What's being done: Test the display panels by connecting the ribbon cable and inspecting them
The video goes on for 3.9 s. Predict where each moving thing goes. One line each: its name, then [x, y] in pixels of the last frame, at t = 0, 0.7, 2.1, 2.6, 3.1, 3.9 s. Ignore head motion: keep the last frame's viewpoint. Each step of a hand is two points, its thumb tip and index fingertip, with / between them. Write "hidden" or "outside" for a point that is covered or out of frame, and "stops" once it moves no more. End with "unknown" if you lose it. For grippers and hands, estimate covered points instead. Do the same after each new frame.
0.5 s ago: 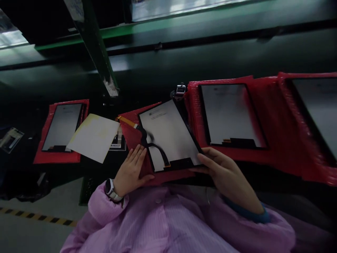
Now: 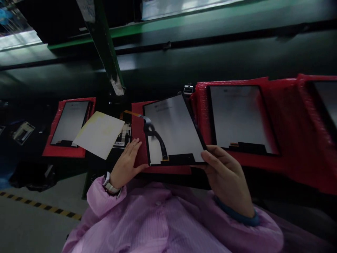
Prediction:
black-framed display panel: [172, 132] [152, 141] [129, 137] [145, 121] [147, 124] [143, 126]
red work mat: [140, 141] [164, 134] stops
left hand: [149, 165]/[144, 141] [134, 155]/[137, 146] [123, 124]/[127, 130] [129, 111]/[146, 114] [128, 115]/[138, 116] [126, 119]/[136, 117]
right hand: [202, 152]/[200, 149] [152, 175]/[150, 154] [158, 153]/[158, 134] [170, 143]/[171, 121] [138, 138]/[141, 101] [185, 122]/[180, 106]

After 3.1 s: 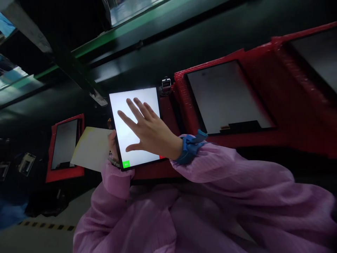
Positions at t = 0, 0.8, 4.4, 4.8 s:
left hand: [111, 129]/[123, 125] [110, 133]/[121, 127] [104, 148]/[121, 136] [111, 133]/[124, 126]
right hand: [127, 148]/[118, 113] [161, 124]/[155, 108] unknown

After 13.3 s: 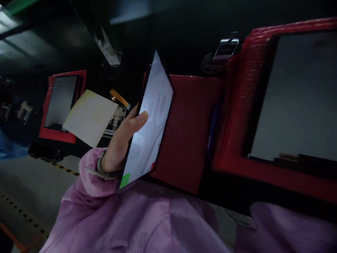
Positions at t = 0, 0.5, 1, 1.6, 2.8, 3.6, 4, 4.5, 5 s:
black-framed display panel: [150, 123] [151, 129] [153, 136] [167, 135] [198, 137] [175, 129] [167, 126] stops
black ribbon cable: hidden hidden hidden [139, 132] [139, 132] [139, 132] [139, 113] [135, 116] [135, 120]

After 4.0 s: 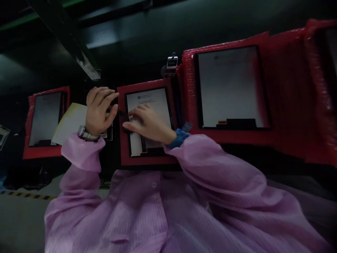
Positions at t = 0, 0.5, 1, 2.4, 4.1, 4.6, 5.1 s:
black-framed display panel: [149, 121] [149, 121] [149, 121] [149, 121] [138, 119] [149, 120] [149, 120]
black ribbon cable: [125, 117] [123, 119] [123, 122] [132, 123] [134, 116] [134, 116] [137, 116]
left hand: [116, 108]/[118, 98] [114, 114]/[114, 116] [116, 119]/[121, 120] [119, 118]/[120, 123] [131, 158]/[130, 146] [139, 156]/[139, 148] [140, 150]/[140, 148]
right hand: [124, 123]/[130, 119] [125, 126]/[124, 123] [123, 125]/[125, 128] [142, 144]/[139, 143] [152, 164]/[149, 150] [176, 147]/[182, 133] [178, 144]/[177, 136]

